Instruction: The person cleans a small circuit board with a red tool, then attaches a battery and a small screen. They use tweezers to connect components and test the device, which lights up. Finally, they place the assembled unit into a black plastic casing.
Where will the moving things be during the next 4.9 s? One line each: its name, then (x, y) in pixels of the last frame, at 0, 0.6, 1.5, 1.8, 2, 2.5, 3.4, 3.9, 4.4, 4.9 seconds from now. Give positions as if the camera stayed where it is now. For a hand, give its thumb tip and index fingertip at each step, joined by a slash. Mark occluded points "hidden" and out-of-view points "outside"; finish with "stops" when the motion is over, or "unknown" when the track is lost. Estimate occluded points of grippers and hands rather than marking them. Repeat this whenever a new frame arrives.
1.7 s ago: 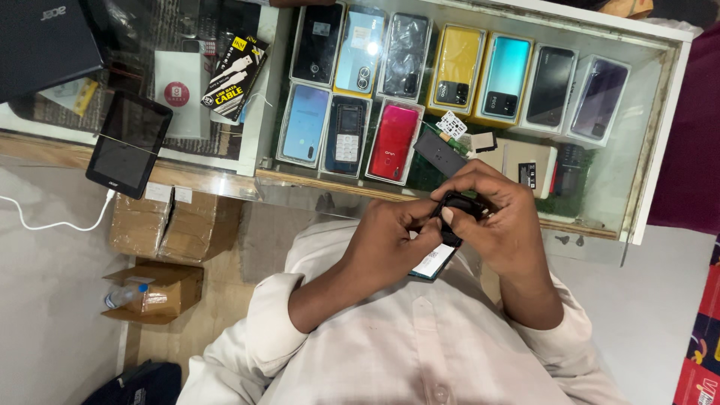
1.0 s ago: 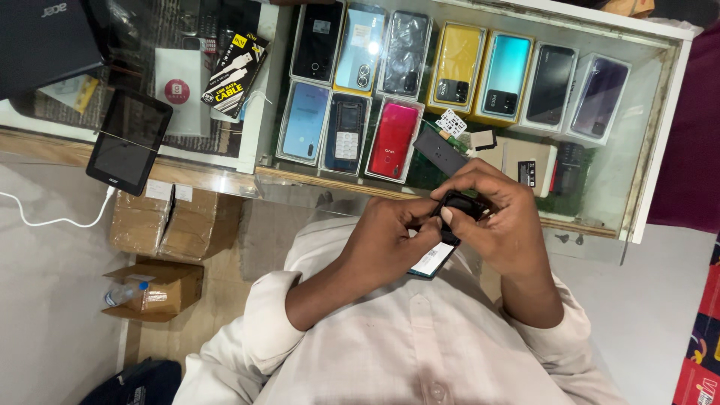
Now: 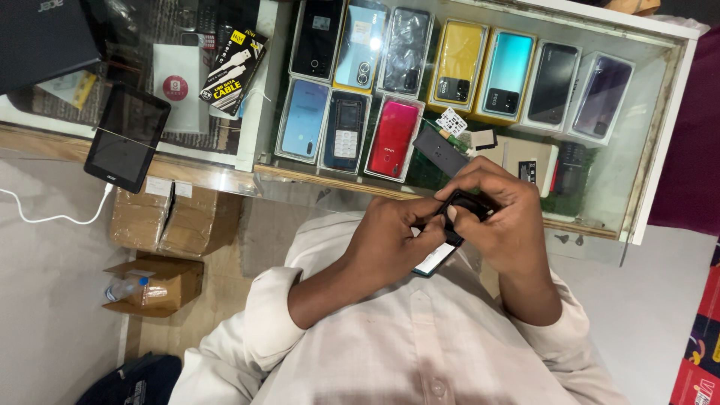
opened black phone with circuit board and white screen backing: (449, 233) (443, 225) (443, 221) (439, 222) (439, 223) (449, 225) (401, 219) (395, 186) (411, 190) (415, 195)
long metal tweezers: (504, 155) (504, 155) (504, 155) (504, 155) (504, 155) (504, 155) (504, 155) (504, 155) (497, 167) (531, 158)
left hand: (441, 223)/(438, 227) (428, 213)/(447, 211) (416, 215)/(445, 200) (419, 219)/(443, 203) (420, 219)/(445, 202) (416, 228)/(449, 213) (358, 164)/(402, 179) (406, 200)/(406, 165) (426, 208)/(425, 159) (432, 211)/(430, 170)
right hand: (452, 211)/(445, 196) (448, 200)/(442, 182) (443, 194)/(441, 171) (436, 199)/(434, 170) (439, 195)/(439, 165) (455, 196)/(461, 172) (435, 213)/(429, 201) (471, 183)/(472, 173) (493, 179)/(501, 180) (515, 167)/(525, 154)

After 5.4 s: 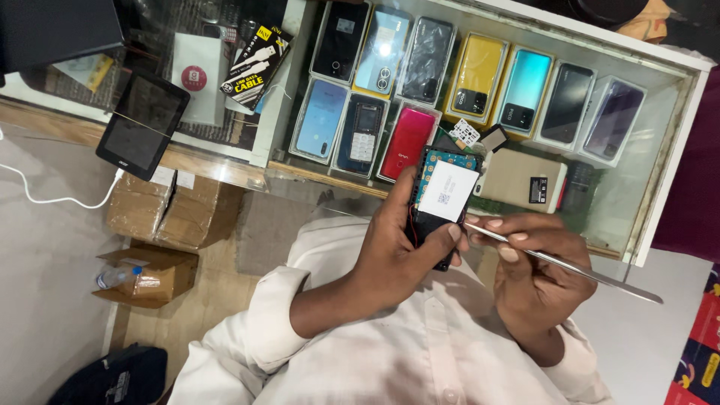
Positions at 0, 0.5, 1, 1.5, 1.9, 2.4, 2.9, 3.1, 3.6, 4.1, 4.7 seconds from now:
long metal tweezers: (562, 264) (561, 265) (566, 278) (555, 299) (540, 304) (549, 298) (542, 301) (535, 302) (529, 293) (525, 294) (547, 185)
left hand: (459, 226)/(453, 189) (464, 230)/(456, 193) (463, 231)/(456, 190) (464, 233)/(454, 191) (463, 231)/(451, 183) (461, 229)/(449, 185) (461, 231)/(450, 189) (461, 232)/(447, 190) (455, 231)/(443, 185) (450, 230)/(436, 185) (439, 225)/(438, 181)
right hand: (510, 246)/(521, 237) (506, 242)/(518, 238) (503, 247)/(513, 241) (492, 246)/(506, 242) (481, 247)/(500, 245) (488, 247)/(507, 242) (480, 244)/(501, 243) (476, 247)/(501, 245) (466, 238)/(492, 238) (468, 241)/(487, 241) (527, 183)/(505, 206)

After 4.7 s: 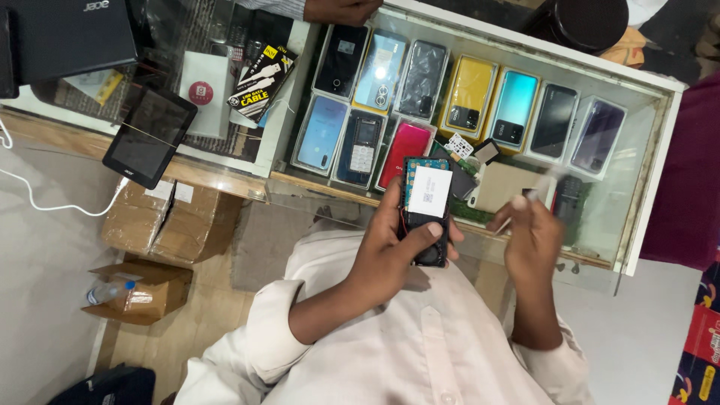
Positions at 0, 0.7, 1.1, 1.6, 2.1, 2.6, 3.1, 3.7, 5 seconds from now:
opened black phone with circuit board and white screen backing: (426, 211) (436, 198) (422, 191) (408, 176) (452, 194) (435, 248) (435, 239) (440, 247) (440, 257)
long metal tweezers: (538, 191) (507, 200) (509, 180) stops
left hand: (437, 226)/(435, 185) (422, 217)/(437, 160) (402, 212)/(414, 150) (389, 207)/(394, 143) (363, 189)/(414, 178) (458, 210)/(478, 200) (446, 224)/(477, 180) (453, 229)/(479, 179) (456, 236)/(473, 183)
right hand: (518, 190)/(499, 212) (511, 182)/(514, 184) outside (488, 192)/(486, 183) (505, 188)/(490, 180) (461, 198)/(444, 198) (476, 211)/(490, 196) (476, 211)/(483, 203) (472, 223)/(479, 217)

